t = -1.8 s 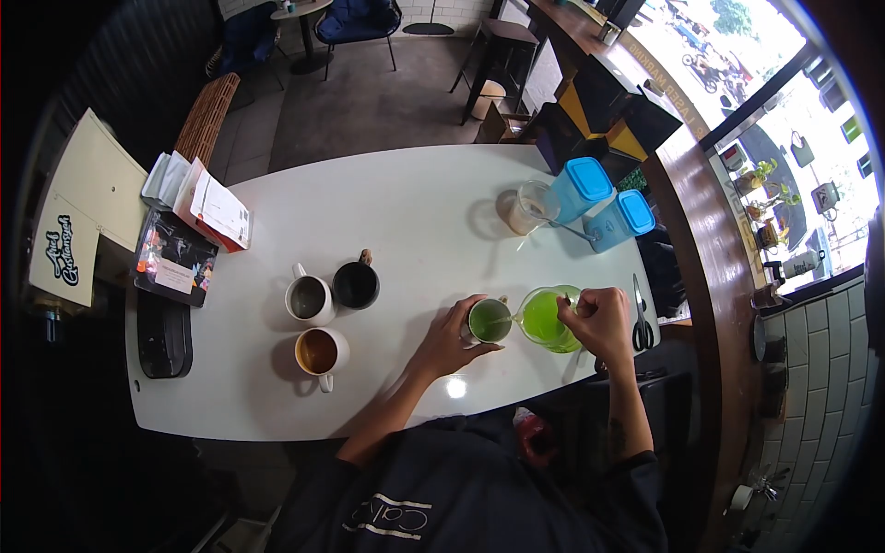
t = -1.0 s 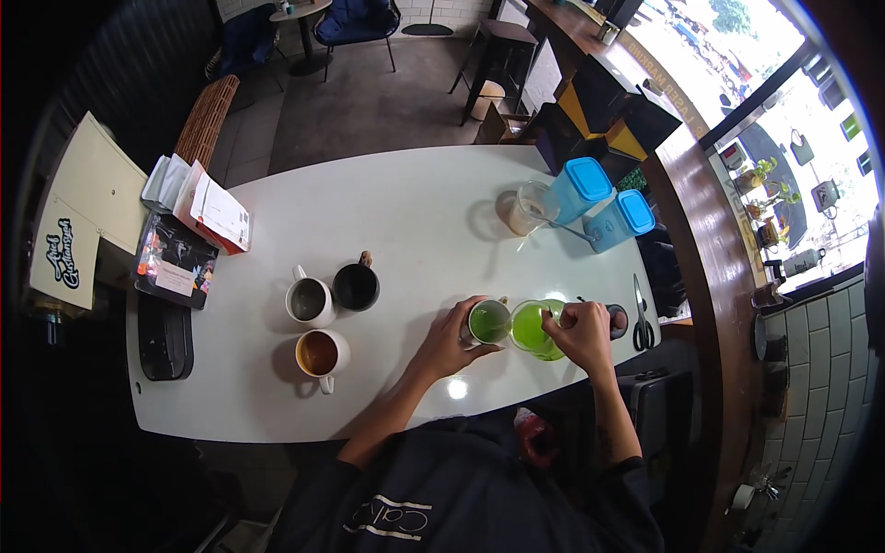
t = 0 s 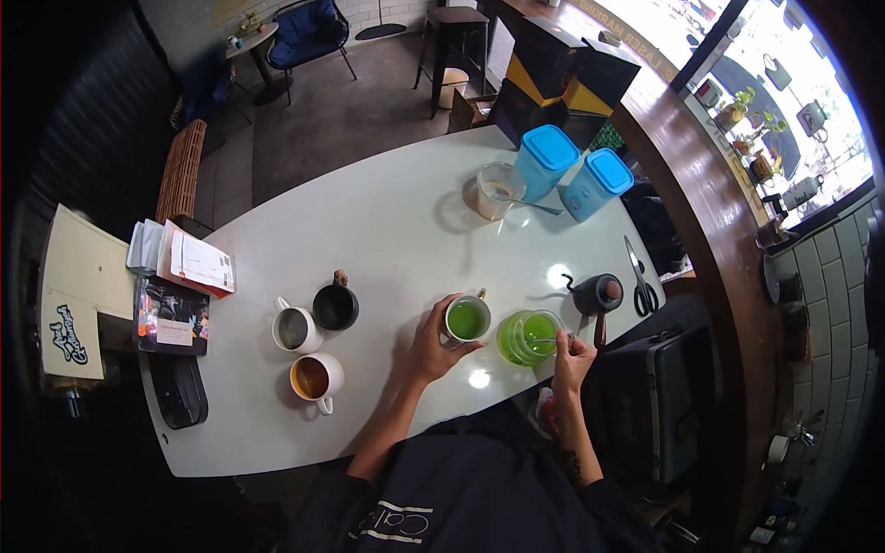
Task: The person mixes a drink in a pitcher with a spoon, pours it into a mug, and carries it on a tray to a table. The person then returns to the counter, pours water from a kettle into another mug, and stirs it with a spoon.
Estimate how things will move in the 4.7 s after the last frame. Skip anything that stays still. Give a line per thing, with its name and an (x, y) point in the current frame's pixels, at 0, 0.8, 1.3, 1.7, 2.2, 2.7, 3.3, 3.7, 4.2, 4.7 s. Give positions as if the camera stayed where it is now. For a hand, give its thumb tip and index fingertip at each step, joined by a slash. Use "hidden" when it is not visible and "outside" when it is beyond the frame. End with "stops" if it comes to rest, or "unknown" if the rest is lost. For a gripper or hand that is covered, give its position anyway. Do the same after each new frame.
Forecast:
round dark serving tray: hidden hidden outside outside outside outside outside (550, 484) (425, 450) (426, 438)
left hand: (485, 343)/(461, 295) (476, 334)/(447, 277) (599, 433)/(613, 414) outside outside outside (532, 528)/(526, 538) (475, 446)/(495, 455) (350, 480)/(362, 465) (370, 496)/(373, 472)
right hand: (559, 328)/(557, 350) (553, 336)/(565, 338) (558, 470)/(560, 468) outside outside outside outside (543, 537)/(549, 525) (506, 471)/(499, 456) (504, 397)/(508, 381)

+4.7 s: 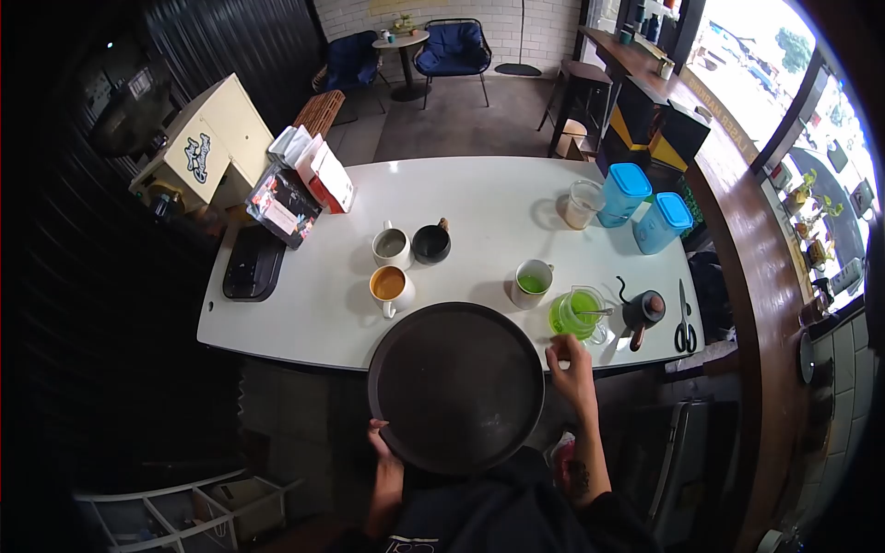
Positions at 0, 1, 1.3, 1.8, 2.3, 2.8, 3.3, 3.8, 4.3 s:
white mug with gold handle: (531, 283) (502, 313) (467, 366) (416, 399) (377, 404) (281, 425) (223, 402) (183, 353) (175, 290)
round dark serving tray: (455, 387) (463, 385) (451, 391) (415, 410) (367, 422) (264, 445) (205, 416) (167, 358) (159, 288)
left hand: (377, 421)/(391, 404) (402, 435)/(411, 416) (398, 450)/(401, 427) (380, 483)/(384, 460) (351, 499)/(352, 493) (277, 500)/(280, 495) (211, 459)/(216, 452) (152, 383)/(158, 390) (150, 295)/(154, 294)
right hand: (542, 354)/(549, 343) (485, 332)/(508, 283) (462, 390)/(459, 338) (420, 422)/(397, 376) (344, 449)/(317, 394) (283, 394)/(294, 376) (220, 371)/(234, 364) (201, 326)/(205, 331) (185, 285)/(185, 291)

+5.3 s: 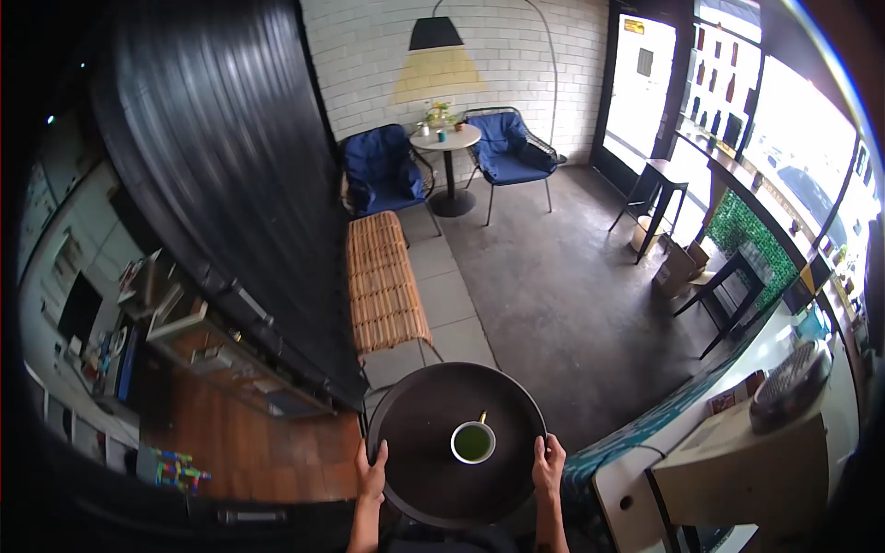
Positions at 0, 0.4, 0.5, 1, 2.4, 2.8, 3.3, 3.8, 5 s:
white mug with gold handle: (473, 442) (501, 326) (510, 302) (544, 228) (607, 144) (641, 142) (679, 144) (686, 151) (690, 152)
round dark serving tray: (456, 444) (487, 312) (497, 287) (535, 212) (600, 131) (637, 131) (672, 133) (679, 143) (684, 144)
teal cup with white inside: hidden hidden (714, 144) (714, 144) (714, 144) (714, 144) (714, 144) (714, 144) (737, 163)
left hand: (385, 442)/(381, 433) (428, 298)/(426, 296) (442, 272)/(440, 269) (493, 196)/(492, 199) (565, 122)/(571, 124) (605, 120)/(613, 124) (648, 124)/(650, 124) (657, 131)/(657, 130) (662, 132)/(664, 132)
right hand: (539, 436)/(535, 443) (558, 322)/(554, 329) (565, 304)/(560, 309) (586, 226)/(581, 230) (628, 140)/(625, 142) (662, 141)/(659, 143) (694, 145)/(693, 149) (708, 144)/(712, 149) (733, 167)/(740, 168)

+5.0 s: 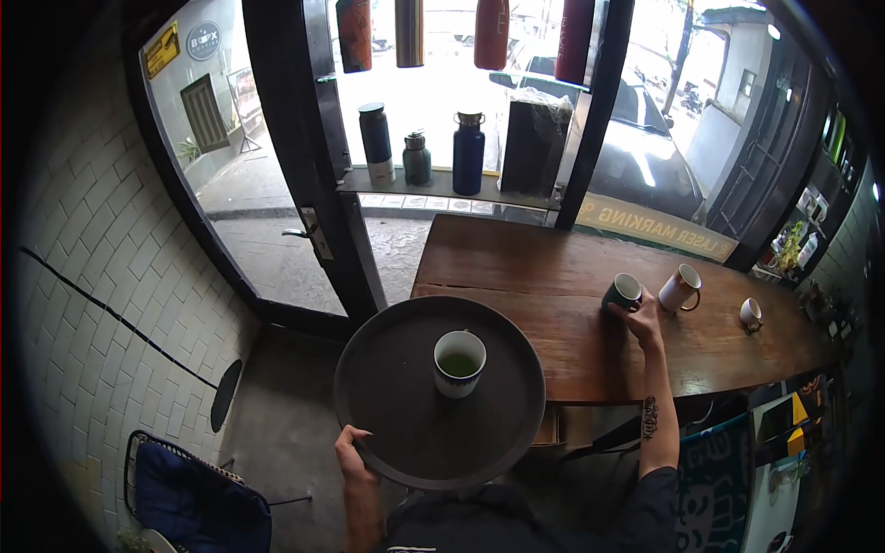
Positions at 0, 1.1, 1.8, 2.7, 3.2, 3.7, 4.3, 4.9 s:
white mug with gold handle: (458, 362) (462, 361) (530, 277) stops
round dark serving tray: (440, 391) (443, 391) (444, 390) (445, 388) (447, 387) (462, 404) (480, 405) (442, 459)
teal cup with white inside: (622, 294) (631, 301) (631, 301) (631, 301) (631, 301) (632, 301) (569, 362) (473, 468)
left hand: (355, 430)/(361, 431) (358, 422)/(371, 417) (362, 421)/(375, 415) (361, 416)/(374, 406) (355, 410)/(371, 398) (358, 431)/(378, 422) (393, 450)/(413, 440) (373, 523)/(388, 514)
right hand: (608, 307)/(620, 286) (459, 390)/(467, 324) (510, 292)/(541, 252) (571, 293)/(603, 264) (620, 308)/(655, 295) (610, 297)/(629, 290) (538, 387)/(546, 345) (474, 480)/(462, 437)

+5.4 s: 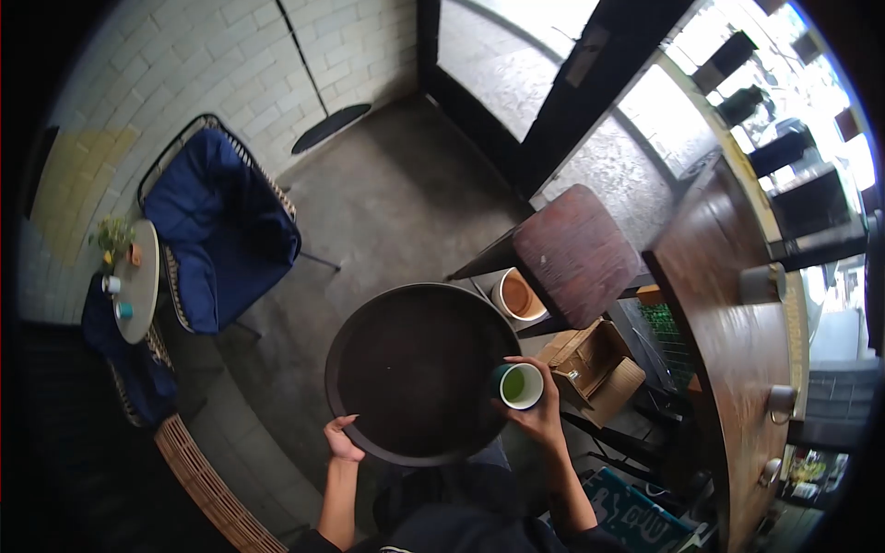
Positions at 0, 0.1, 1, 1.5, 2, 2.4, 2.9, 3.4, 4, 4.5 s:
round dark serving tray: (423, 375) (402, 379) (449, 418) (468, 415) (460, 410) (435, 414) (385, 531) outside outside outside
teal cup with white inside: (517, 386) (510, 367) (522, 313) (534, 303) (500, 294) (438, 381) outside outside outside outside
left hand: (342, 416)/(356, 410) (329, 419)/(342, 412) (382, 447)/(391, 437) (403, 447)/(416, 439) (399, 438)/(411, 430) (386, 460)/(395, 443) outside outside outside outside
right hand: (494, 400)/(515, 358) (489, 384)/(510, 348) (517, 306)/(530, 314) (533, 311)/(548, 303) (493, 306)/(502, 293) (446, 397)/(433, 362) (405, 545)/(364, 543) outside outside outside

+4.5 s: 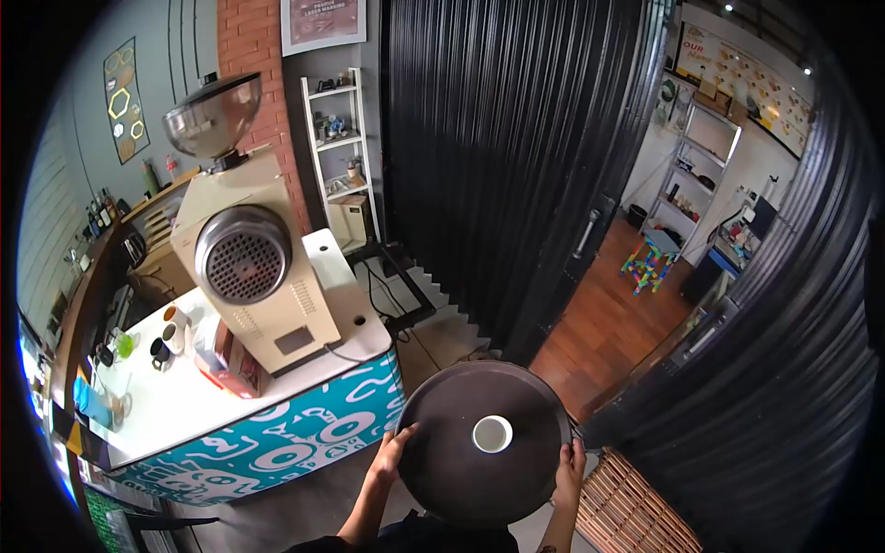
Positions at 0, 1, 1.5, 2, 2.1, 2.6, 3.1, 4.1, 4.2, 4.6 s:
round dark serving tray: (484, 444) (469, 245) (419, 195) (364, 191) (350, 189) (288, 195) (239, 211) (216, 222) stops
teal cup with white inside: (492, 434) (467, 240) (420, 191) (363, 184) (347, 183) (285, 193) (235, 208) (214, 222) (215, 223) (215, 214)
left hand: (412, 428)/(407, 423) (426, 246)/(425, 256) (384, 195)/(388, 202) (336, 196)/(342, 202) (326, 199)/(332, 203) (280, 206)/(276, 210) (224, 223)/(221, 228) (204, 240)/(206, 242) (206, 242)/(208, 244) (206, 234)/(212, 240)
right hand: (564, 445)/(572, 438) (509, 230)/(511, 233) (456, 184)/(459, 190) (389, 169)/(391, 174) (373, 167)/(375, 171) (302, 176)/(303, 181) (258, 193)/(259, 198) (232, 205)/(233, 206) (232, 206)/(232, 204) (221, 216)/(220, 211)

